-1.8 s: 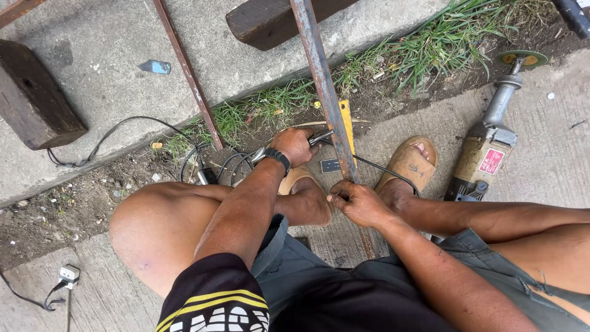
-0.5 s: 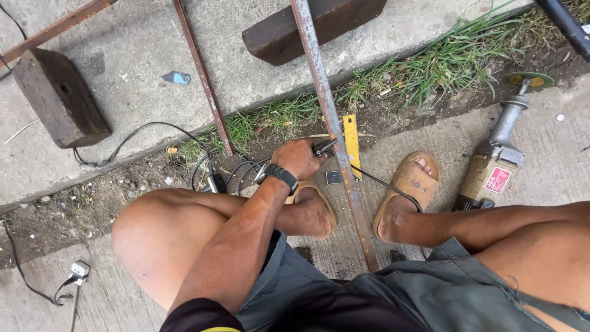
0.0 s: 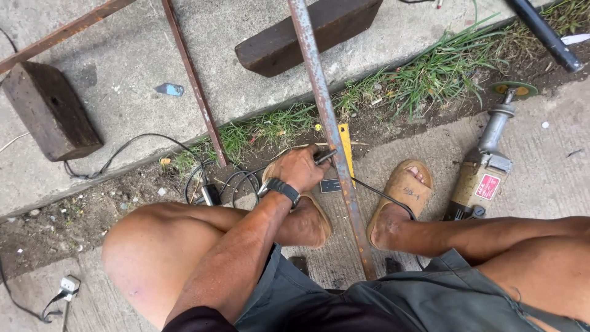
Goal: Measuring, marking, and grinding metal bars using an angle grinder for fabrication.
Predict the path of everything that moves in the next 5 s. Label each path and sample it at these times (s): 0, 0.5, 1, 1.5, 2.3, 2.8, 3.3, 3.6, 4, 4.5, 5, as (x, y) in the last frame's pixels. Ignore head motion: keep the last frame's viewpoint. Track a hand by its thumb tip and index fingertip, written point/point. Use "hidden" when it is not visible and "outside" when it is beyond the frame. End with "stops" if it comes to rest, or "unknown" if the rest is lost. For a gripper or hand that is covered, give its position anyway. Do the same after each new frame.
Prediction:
rusty grey angle iron bar: (332, 134) (345, 125) (353, 122) (353, 122) (353, 123) (354, 119) stops
long dark wooden block: (312, 33) (312, 33) (315, 22) (275, 53) (267, 48) (267, 48) (273, 51) (275, 51) (273, 53) stops
metal locking pliers: (320, 159) (329, 146) (336, 149) (334, 145) (336, 139) (331, 132) (319, 152) (316, 147) (316, 148) (319, 138) (326, 137)
left hand: (329, 166)/(320, 160) (338, 147)/(326, 136) (346, 151)/(333, 139) (343, 148)/(335, 140) (345, 143)/(335, 138) (346, 132)/(336, 120) (274, 60)/(253, 33) (271, 59)/(255, 33) (274, 63)/(255, 33) (325, 105)/(317, 93) (343, 136)/(326, 139)

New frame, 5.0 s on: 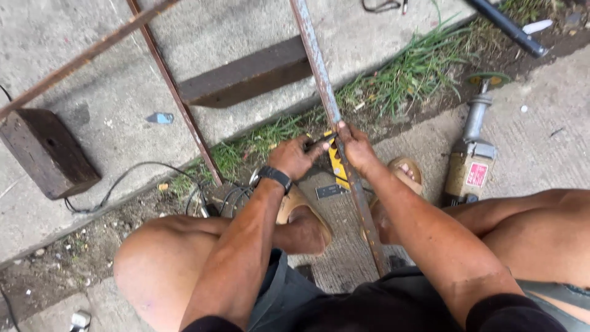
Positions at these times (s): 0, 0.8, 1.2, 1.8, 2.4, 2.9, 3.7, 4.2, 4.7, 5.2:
rusty grey angle iron bar: (336, 122) (335, 121) (335, 121) (343, 122) (339, 123) (338, 120) (338, 122) (337, 122) (344, 102) (344, 95)
long dark wooden block: (251, 76) (254, 70) (258, 70) (298, 66) (304, 69) (299, 69) (303, 72) (303, 73) (313, 104) (300, 99)
metal locking pliers: (312, 145) (306, 153) (305, 155) (311, 160) (306, 150) (319, 141) (307, 151) (306, 151) (309, 130) (305, 122)
left hand: (327, 142)/(313, 146) (238, 92)/(211, 59) (241, 94)/(217, 69) (282, 88)/(264, 64) (287, 95)/(270, 68) (315, 130)/(304, 123) (273, 108)/(259, 72) (271, 104)/(260, 74) (279, 129)/(274, 101) (269, 131)/(260, 106)
right hand: (348, 124)/(343, 130) (342, 125)/(335, 132) (341, 127)/(336, 138) (346, 124)/(338, 133) (342, 133)/(341, 142) (342, 130)/(339, 140) (341, 133)/(337, 143) (340, 132)/(337, 148) (343, 110)/(338, 126) (350, 96)/(341, 117)

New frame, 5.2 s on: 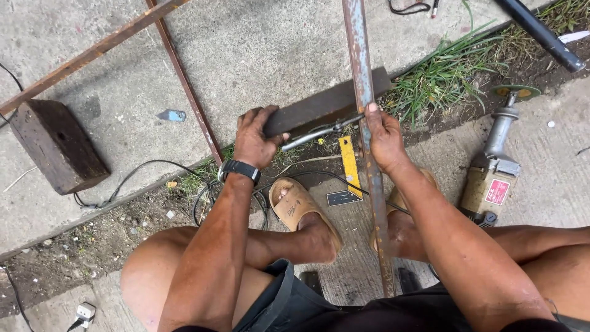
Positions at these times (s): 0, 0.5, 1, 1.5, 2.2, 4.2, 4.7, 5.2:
rusty grey angle iron bar: (366, 106) (364, 94) (347, 87) (347, 105) (356, 154) (348, 130) stops
long dark wooden block: (318, 106) (312, 99) (309, 94) (308, 99) (306, 107) (295, 102) stops
metal locking pliers: (323, 131) (317, 123) (316, 109) (313, 137) (321, 177) (314, 176) stops
long-necked electric grinder: (490, 177) (490, 177) (490, 177) (490, 177) (490, 177) (490, 177) (513, 167) (515, 163)
left hand: (285, 138)/(276, 111) (277, 130)/(265, 105) (292, 133)/(272, 96) (283, 116)/(272, 94) (283, 116)/(270, 94) (413, 147)/(414, 131) (539, 182)/(489, 179) (556, 157)/(509, 162)
right hand: (372, 107)/(361, 128) (367, 96)/(360, 121) (341, 83)/(337, 104) (354, 107)/(346, 123) (357, 162)/(356, 176) (574, 144)/(579, 142) (518, 205)/(524, 205) (506, 265)/(519, 264)

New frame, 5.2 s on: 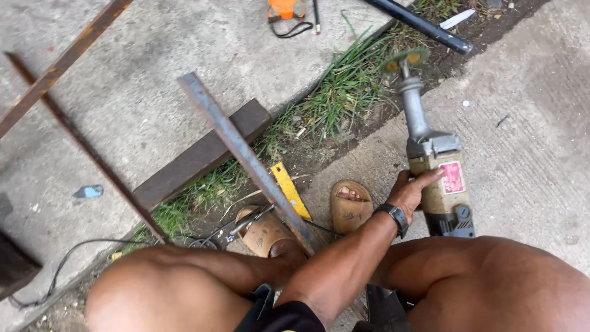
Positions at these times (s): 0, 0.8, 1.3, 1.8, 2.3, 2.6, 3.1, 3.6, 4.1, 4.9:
long-necked electric grinder: (436, 161) (250, 172) (256, 206) (263, 196) (273, 190) (272, 189) (267, 190) stops
left hand: (455, 161)/(427, 164) (112, 189)/(140, 138) (217, 172)/(206, 159) (225, 158)/(212, 152) (236, 151)/(229, 137) (235, 150)/(230, 135) (233, 148)/(230, 137) (232, 147)/(227, 137) (233, 147)/(230, 139) (234, 149)/(231, 140)
right hand: (412, 306)/(425, 302) (348, 307)/(374, 240) (295, 306)/(307, 291) (296, 297)/(308, 266) (313, 285)/(327, 253) (312, 286)/(323, 254) (303, 288)/(314, 262) (303, 288)/(313, 264) stops

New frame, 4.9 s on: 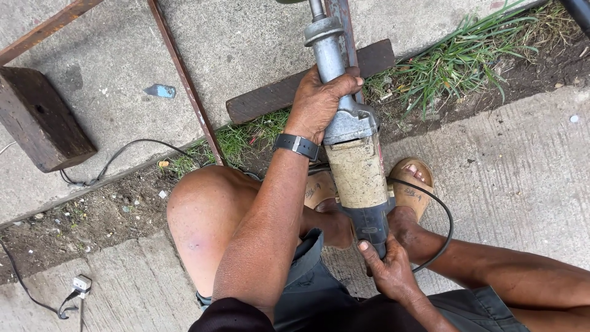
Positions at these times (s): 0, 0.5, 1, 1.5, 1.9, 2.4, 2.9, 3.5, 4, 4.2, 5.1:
long-necked electric grinder: (351, 141) (350, 141) (350, 141) (347, 143) (346, 143) (341, 148) (346, 142) stops
left hand: (359, 81)/(354, 71) (358, 80)/(354, 71) (359, 80)/(355, 70) (357, 81)/(355, 71) (356, 81)/(355, 73) (345, 88)/(336, 80) (353, 81)/(343, 75) (354, 80)/(345, 72) (352, 82)/(345, 77) stops
right hand: (362, 244)/(367, 228) (361, 243)/(365, 230) (357, 243)/(363, 224) (353, 241)/(360, 221) (352, 242)/(366, 213) (354, 245)/(371, 215) (360, 241)/(360, 242) (359, 241)/(360, 246) (358, 240)/(363, 252) (356, 239)/(366, 257) (353, 238)/(358, 251)

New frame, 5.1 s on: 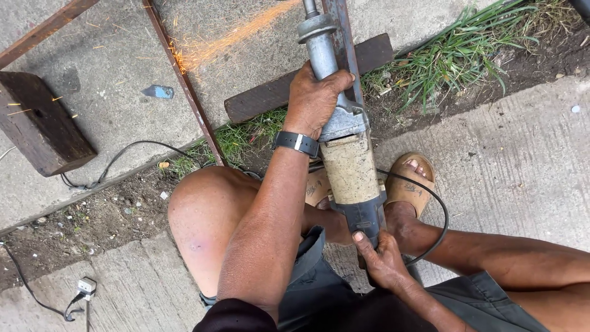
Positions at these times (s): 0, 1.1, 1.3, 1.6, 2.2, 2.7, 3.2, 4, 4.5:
right hand: (357, 234)/(361, 246) (354, 232)/(360, 246) (354, 232)/(355, 238) (353, 232)/(357, 244) (353, 232)/(359, 252) (352, 233)/(352, 240) (352, 231)/(355, 242) (349, 229)/(348, 240) (345, 228)/(349, 250)

